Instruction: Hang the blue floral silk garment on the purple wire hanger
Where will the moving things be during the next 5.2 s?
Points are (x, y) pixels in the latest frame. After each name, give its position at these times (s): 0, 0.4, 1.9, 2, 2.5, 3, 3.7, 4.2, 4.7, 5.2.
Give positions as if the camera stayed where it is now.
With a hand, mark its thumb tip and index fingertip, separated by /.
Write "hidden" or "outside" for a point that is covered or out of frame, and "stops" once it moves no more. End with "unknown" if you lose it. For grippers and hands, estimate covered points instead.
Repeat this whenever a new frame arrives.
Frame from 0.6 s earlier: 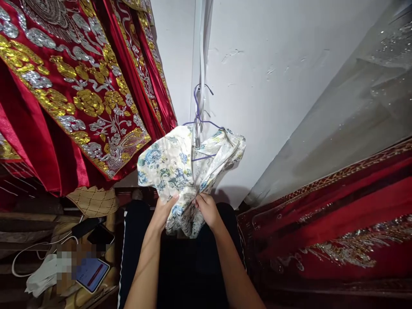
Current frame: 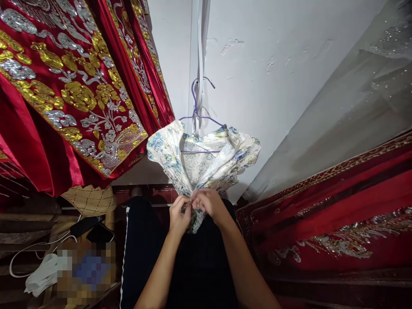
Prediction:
blue floral silk garment: (200, 167) (189, 171) (201, 186) (205, 188) (200, 197) (190, 180) (192, 183) (194, 183) (205, 177) (195, 174)
purple wire hanger: (198, 131) (198, 131) (198, 131) (198, 131) (198, 131) (198, 131) (205, 131) (200, 132) (195, 130) (189, 120)
left hand: (191, 203)/(193, 206) (195, 196)/(197, 200) (182, 175)/(183, 176) (205, 180)/(206, 182) (199, 197)/(200, 189) (154, 176)/(149, 177) (168, 152)/(162, 155) (164, 136)/(169, 136) (159, 134)/(167, 131) (160, 123)/(164, 120)
right hand: (193, 189)/(193, 198) (204, 120)/(201, 131) (213, 182)/(207, 191) (222, 180)/(204, 180) (211, 172)/(209, 165) (217, 150)/(214, 153) (221, 159)/(219, 159) (232, 156)/(242, 131) (267, 145)/(262, 140) unknown

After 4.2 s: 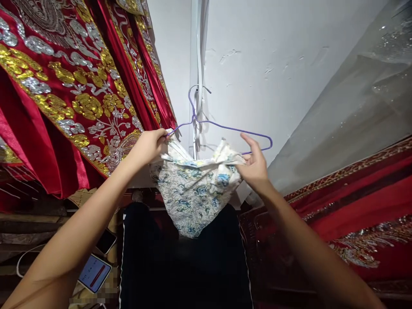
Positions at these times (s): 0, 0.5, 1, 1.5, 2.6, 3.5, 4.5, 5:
blue floral silk garment: (195, 187) (205, 182) (195, 179) (200, 179) (194, 175) (201, 178) (196, 181) (189, 176)
purple wire hanger: (201, 137) (196, 135) (190, 126) (194, 126) (170, 118) (222, 129) (200, 136) (202, 136)
left hand: (165, 141)/(170, 142) (161, 139)/(169, 137) (162, 130)/(166, 126) (167, 134)/(170, 134) (169, 97)/(167, 113) (163, 134)/(166, 133) (177, 180)/(173, 173) (181, 197)/(178, 191)
right hand: (232, 161)/(242, 136) (266, 151)/(261, 146) unknown

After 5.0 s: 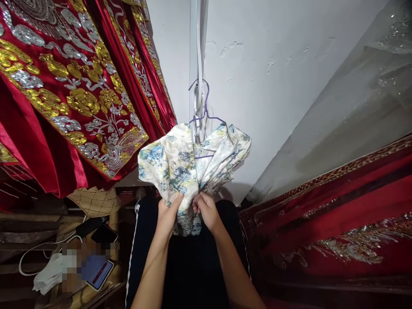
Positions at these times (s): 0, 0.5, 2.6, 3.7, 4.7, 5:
blue floral silk garment: (190, 173) (195, 166) (198, 223) (193, 187) (214, 181) (230, 177)
purple wire hanger: (205, 133) (205, 133) (205, 133) (212, 136) (204, 129) (222, 113)
left hand: (182, 195)/(179, 188) (191, 207)/(193, 205) (199, 189)/(206, 188) (161, 159)/(159, 163) (172, 133)/(172, 133) (173, 119)/(174, 108)
right hand: (195, 194)/(195, 204) (192, 198)/(193, 210) (197, 202)/(187, 195) (225, 166)/(223, 167) (247, 131)/(240, 142) (272, 129)/(264, 135)

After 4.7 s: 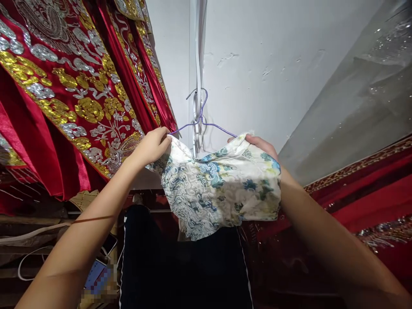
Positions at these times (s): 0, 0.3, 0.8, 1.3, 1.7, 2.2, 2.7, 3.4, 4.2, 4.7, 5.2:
blue floral silk garment: (211, 185) (226, 181) (167, 238) (187, 171) (196, 181) (185, 178) (191, 169) (184, 176) (185, 174) (195, 183) (191, 220)
purple wire hanger: (202, 134) (218, 119) (175, 186) (197, 116) (190, 133) (185, 136) stops
left hand: (171, 138)/(172, 138) (172, 125)/(173, 114) (184, 147)/(178, 174) unknown
right hand: (242, 137)/(236, 147) (263, 135)/(257, 141) (200, 187)/(194, 148) (216, 132)/(223, 105) (210, 166)/(215, 139) (193, 189)/(194, 201) (188, 196)/(187, 208) (201, 132)/(197, 142) (190, 176)/(191, 182) (196, 194)/(198, 209) (198, 193)/(184, 194)

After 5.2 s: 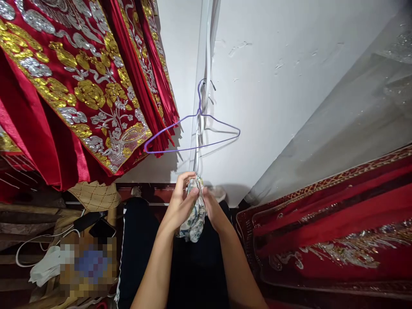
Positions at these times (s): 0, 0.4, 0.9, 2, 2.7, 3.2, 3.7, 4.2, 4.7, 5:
blue floral silk garment: (194, 215) (196, 196) (190, 191) (198, 172) (203, 171) (200, 171) (136, 226) (199, 167) (191, 179) (192, 171)
purple wire hanger: (198, 130) (198, 130) (198, 130) (200, 125) (197, 119) (165, 117) (169, 166) (226, 117) (207, 132) (207, 132)
left hand: (197, 187)/(197, 175) (177, 196)/(173, 205) (160, 186)/(162, 187) (168, 130)/(174, 125) (167, 124)/(162, 123) (171, 123)/(171, 121) (174, 117)/(192, 131) (153, 154)/(168, 159) (177, 190)/(175, 180) (180, 195)/(180, 185)
right hand: (201, 189)/(186, 189) (211, 160)/(209, 152) (212, 156)/(209, 158) (241, 138)/(244, 133) (256, 143)/(242, 143) unknown

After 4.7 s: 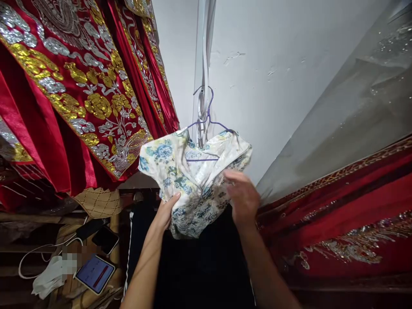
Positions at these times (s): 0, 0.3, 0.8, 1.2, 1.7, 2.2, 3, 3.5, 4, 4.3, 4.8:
blue floral silk garment: (193, 182) (194, 174) (201, 168) (199, 171) (207, 179) (194, 168) (189, 193) (207, 219) (212, 220) (198, 193) (191, 187)
left hand: (180, 193)/(178, 184) (183, 198)/(182, 189) (198, 208)/(195, 202) (206, 212)/(206, 213) (210, 147)/(212, 141) (134, 153)/(139, 153) (155, 182)/(159, 185) (220, 225)/(224, 231) unknown
right hand: (226, 186)/(224, 179) (199, 198)/(198, 210) (194, 204)/(192, 214) (216, 147)/(211, 157) (216, 144)/(210, 154) (206, 187)/(202, 197) (199, 205)/(200, 218) (215, 194)/(195, 209) (215, 205)/(211, 203) (230, 154)/(225, 143) (223, 159)/(216, 149)

